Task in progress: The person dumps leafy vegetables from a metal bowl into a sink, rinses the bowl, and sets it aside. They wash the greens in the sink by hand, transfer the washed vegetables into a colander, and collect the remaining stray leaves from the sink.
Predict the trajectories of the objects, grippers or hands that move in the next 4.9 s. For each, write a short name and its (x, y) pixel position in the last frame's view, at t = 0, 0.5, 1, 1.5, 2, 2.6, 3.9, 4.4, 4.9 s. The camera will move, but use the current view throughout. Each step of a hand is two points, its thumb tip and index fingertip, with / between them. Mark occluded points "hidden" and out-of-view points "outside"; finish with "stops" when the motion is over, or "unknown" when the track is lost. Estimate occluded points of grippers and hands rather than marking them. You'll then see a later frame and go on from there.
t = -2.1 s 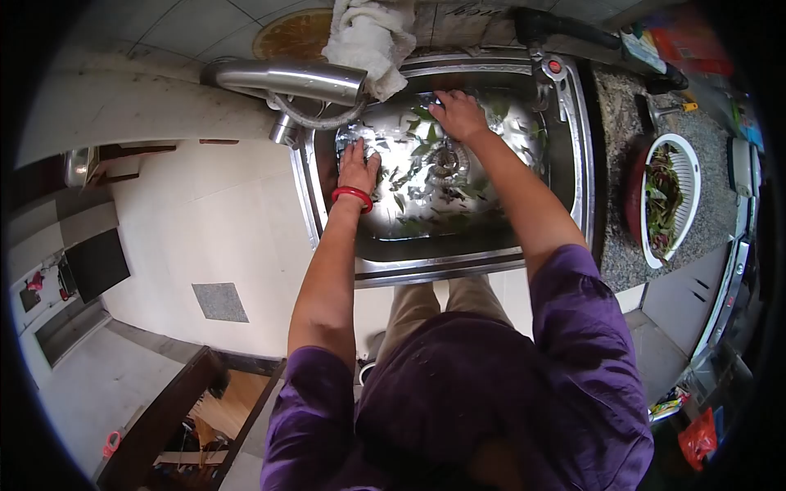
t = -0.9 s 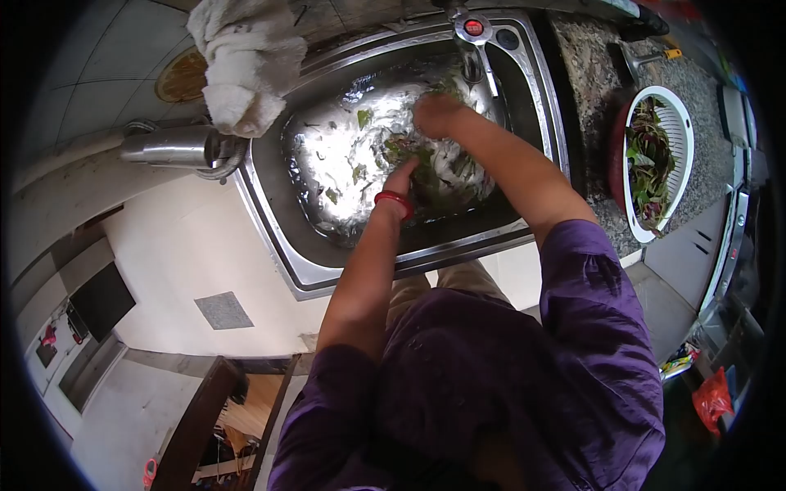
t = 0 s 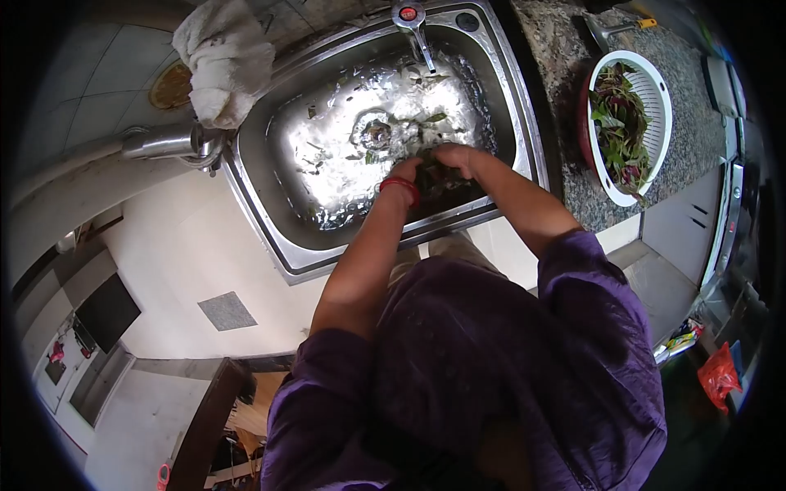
bunch of leafy greens: (435, 174) (385, 171) (374, 180) (417, 164) (671, 175) hidden hidden hidden hidden
handful of green leaves: hidden hidden hidden hidden hidden hidden hidden (411, 163) (409, 185)
left hand: (420, 157)/(430, 160) (367, 162)/(392, 155) (353, 170)/(376, 164) (318, 184)/(330, 179) (308, 196)/(318, 193) (319, 203)/(325, 202) (335, 139)/(344, 136) (400, 161)/(404, 161) (405, 165)/(411, 169)
right hand: (428, 157)/(424, 166) (384, 176)/(394, 161) (384, 169)/(386, 163) (412, 151)/(406, 144) (690, 172)/(682, 153) (665, 123)/(671, 111) (341, 142)/(345, 139) (400, 156)/(406, 154) (398, 176)/(399, 185)

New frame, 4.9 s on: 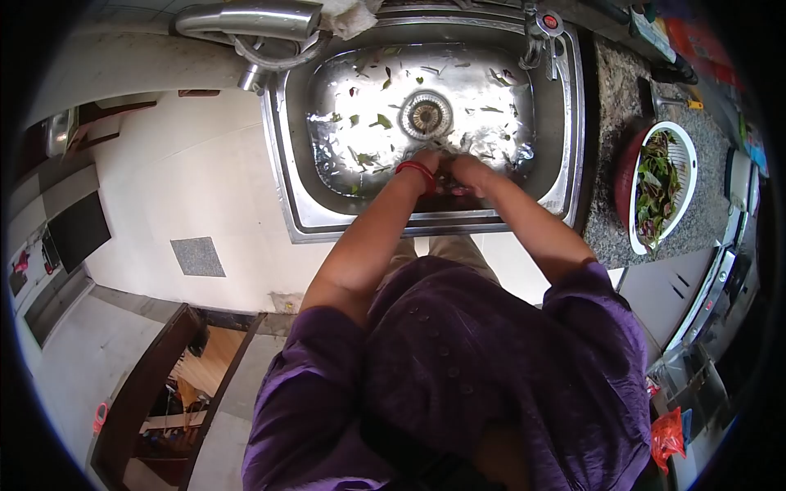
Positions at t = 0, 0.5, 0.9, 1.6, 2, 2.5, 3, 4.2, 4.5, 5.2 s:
handful of green leaves: (446, 174) (383, 177) (337, 179) (317, 183) (314, 180) (326, 175) (356, 173) (357, 165) (367, 154) (386, 151)
left hand: (446, 155)/(449, 160) (382, 141)/(399, 146) (320, 152)/(337, 162) (295, 159)/(312, 165) (289, 157)/(305, 161) (301, 151)/(320, 158) (332, 146)/(354, 155) (323, 144)/(352, 147) (329, 135)/(358, 134) (383, 148)/(390, 124)
right hand: (440, 163)/(437, 171) (394, 182)/(382, 160) (422, 94)/(421, 94) (340, 83)/(349, 81) (341, 155)/(350, 152) (378, 181)/(376, 173) (455, 93)/(452, 83) (417, 182)/(426, 187) (392, 141)/(379, 142) (404, 130)/(379, 126)

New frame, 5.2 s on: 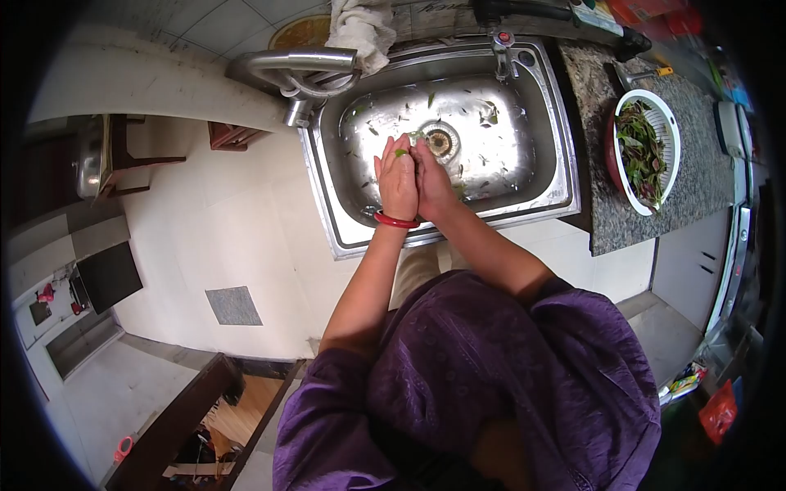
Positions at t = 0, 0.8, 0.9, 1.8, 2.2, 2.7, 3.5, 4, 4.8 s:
handful of green leaves: (409, 160) (547, 144) (655, 133) hidden hidden hidden hidden hidden hidden
handful of leaf and stem scraps: hidden hidden hidden hidden hidden hidden hidden (368, 150) (381, 202)
left hand: (406, 154)/(409, 140) (383, 163)/(406, 164) (378, 166)/(401, 168) (382, 181)/(390, 188) (389, 202)/(387, 203) (393, 211)/(387, 212) (381, 207)/(379, 213) (381, 204)/(377, 204) (366, 187)/(377, 200)
right hand: (420, 142)/(400, 143) (539, 136)/(534, 132) (654, 139)/(656, 127) (678, 140)/(684, 128) (674, 143)/(683, 131) (479, 118)/(468, 112) (390, 139)/(381, 147) (362, 137)/(358, 139) (438, 117)/(438, 106)

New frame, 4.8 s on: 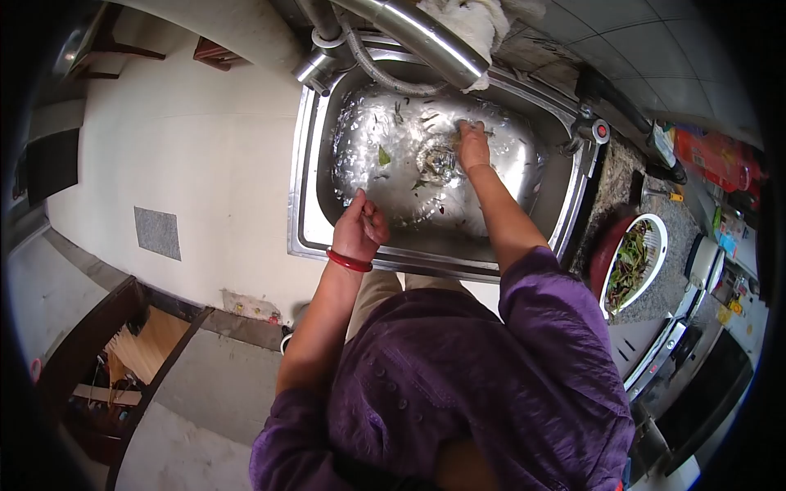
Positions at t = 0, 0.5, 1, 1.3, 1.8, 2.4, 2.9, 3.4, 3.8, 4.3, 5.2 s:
handful of leaf and stem scraps: (368, 216) (364, 217) (363, 214) (360, 204) (363, 190) (364, 195) (369, 195) (371, 201) (361, 208) (354, 218) (337, 225)
left hand: (357, 190)/(365, 212) (352, 191)/(361, 211) (355, 188)/(361, 206) (350, 181)/(359, 194) (353, 172)/(364, 179) (353, 176)/(362, 186) (359, 176)/(372, 185) (361, 179)/(374, 187) (348, 183)/(363, 197) (341, 193)/(355, 209) (325, 200)/(338, 217)
right hand: (457, 137)/(461, 125) (443, 134)/(447, 123) (441, 115)/(432, 112) (431, 105)/(419, 105) (407, 150)/(409, 140) (436, 107)/(437, 98) (429, 111)/(428, 106) (405, 195)/(398, 180) (473, 153)/(471, 141) (452, 145)/(454, 135) (357, 206)/(365, 206)

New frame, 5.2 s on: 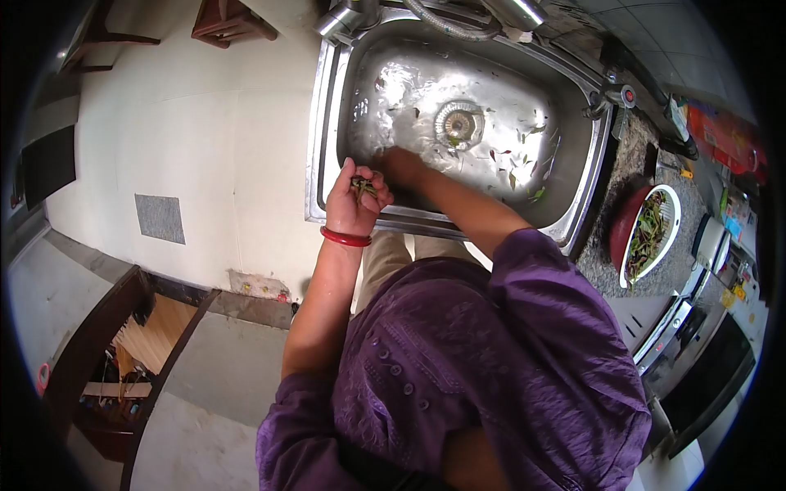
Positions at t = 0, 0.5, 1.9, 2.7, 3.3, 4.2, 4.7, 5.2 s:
handful of leaf and stem scraps: (362, 185) (377, 169) (369, 181) (370, 178) (389, 176) (413, 169) (397, 180) (380, 192)
left hand: (348, 159)/(363, 176) (360, 147)/(381, 150) (356, 148)/(370, 164) (359, 147)/(374, 159) (384, 144)/(394, 158) (406, 139)/(417, 151) (388, 150)/(398, 162) (368, 161)/(380, 175)
right hand: (375, 170)/(383, 170) (395, 142)/(393, 131) (448, 131)/(443, 127) (400, 154)/(401, 148) (467, 161)/(465, 155) (526, 106)/(531, 100) (516, 182)/(515, 179) (495, 136)/(491, 143)

